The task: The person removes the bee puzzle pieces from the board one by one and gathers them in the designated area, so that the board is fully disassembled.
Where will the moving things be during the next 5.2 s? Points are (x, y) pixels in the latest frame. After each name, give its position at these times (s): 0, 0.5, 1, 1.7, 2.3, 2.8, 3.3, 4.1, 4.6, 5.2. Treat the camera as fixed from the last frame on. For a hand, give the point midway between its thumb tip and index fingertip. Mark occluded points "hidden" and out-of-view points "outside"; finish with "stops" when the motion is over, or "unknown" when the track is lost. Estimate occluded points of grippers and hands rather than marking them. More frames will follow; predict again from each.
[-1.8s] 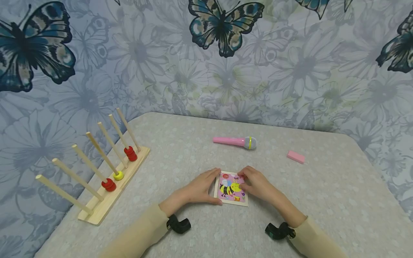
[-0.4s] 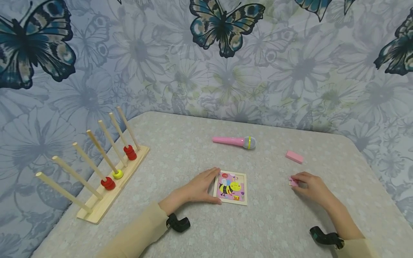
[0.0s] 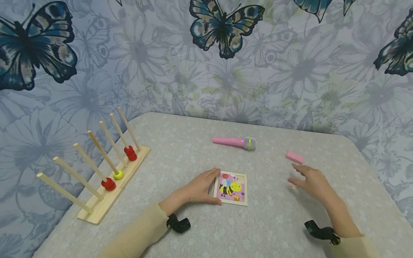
puzzle piece with yellow bee face: (239, 188) (239, 188) (238, 187) (238, 188) (238, 187) (241, 184) (287, 193) (293, 197) stops
right hand: (283, 173) (235, 187) (232, 188) (232, 188) (232, 188) (237, 184) (281, 194) (281, 186) (237, 194) (234, 197)

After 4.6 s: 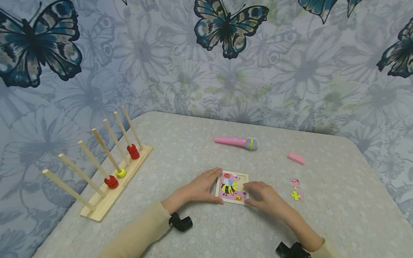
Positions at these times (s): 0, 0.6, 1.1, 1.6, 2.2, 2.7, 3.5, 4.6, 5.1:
pink corner puzzle piece with orange mark: (241, 197) (240, 197) (240, 197) (240, 197) (240, 196) (240, 197) (290, 212) hidden (301, 214)
right hand: (239, 194) (236, 196) (236, 195) (236, 194) (236, 195) (235, 195) (286, 211) (252, 183) (231, 180)

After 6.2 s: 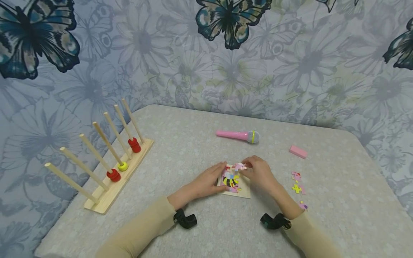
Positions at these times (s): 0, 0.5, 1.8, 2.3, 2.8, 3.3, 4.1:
pink edge puzzle piece with wing tip: (239, 167) (280, 166) stops
right hand: (237, 168) (275, 167) (227, 179) stops

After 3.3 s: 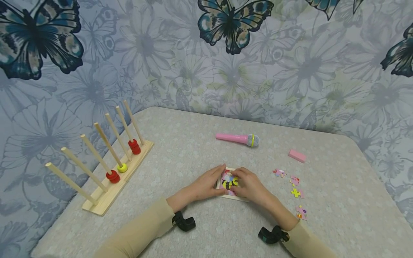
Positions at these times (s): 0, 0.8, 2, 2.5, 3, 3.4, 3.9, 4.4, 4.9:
puzzle piece with striped bee body: (232, 183) (232, 183) (233, 181) (263, 179) (280, 187) stops
right hand: (226, 181) (226, 181) (226, 182) (254, 180) (271, 187) (271, 186) (233, 190) (229, 193) (228, 191)

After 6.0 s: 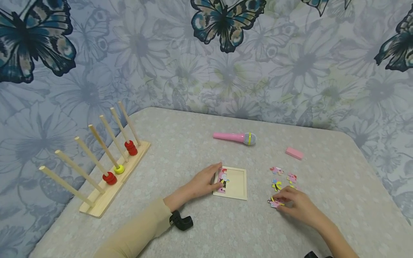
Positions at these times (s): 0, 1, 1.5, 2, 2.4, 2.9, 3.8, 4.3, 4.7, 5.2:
pink corner puzzle piece with red mark: (224, 171) (222, 171) (222, 171) (222, 171) (222, 170) (257, 165) stops
pink edge puzzle piece with bee stripes: (223, 180) (223, 180) (223, 180) (223, 180) (223, 180) (223, 180) (223, 180) (222, 182) (223, 179) (244, 176)
right hand: (269, 204) (218, 175) (218, 174) (218, 173) (219, 173) (252, 165) (224, 175) (218, 179) (216, 180) (238, 175)

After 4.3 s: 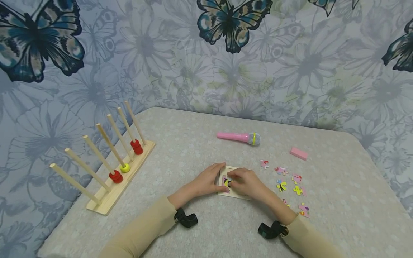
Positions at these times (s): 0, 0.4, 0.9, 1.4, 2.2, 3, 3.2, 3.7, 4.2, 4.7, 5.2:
pink edge puzzle piece with bee stripes: (227, 181) (228, 179) (249, 176) (267, 181) stops
pink corner puzzle piece with bee tail: (226, 188) (226, 188) (226, 188) (226, 188) (226, 188) (226, 188) (226, 188) (224, 186) (224, 186) (225, 186) (262, 195)
right hand: (223, 179) (221, 179) (243, 175) (260, 181) (224, 183) (222, 188) (222, 186) (219, 185) (219, 185) (220, 185) (256, 194)

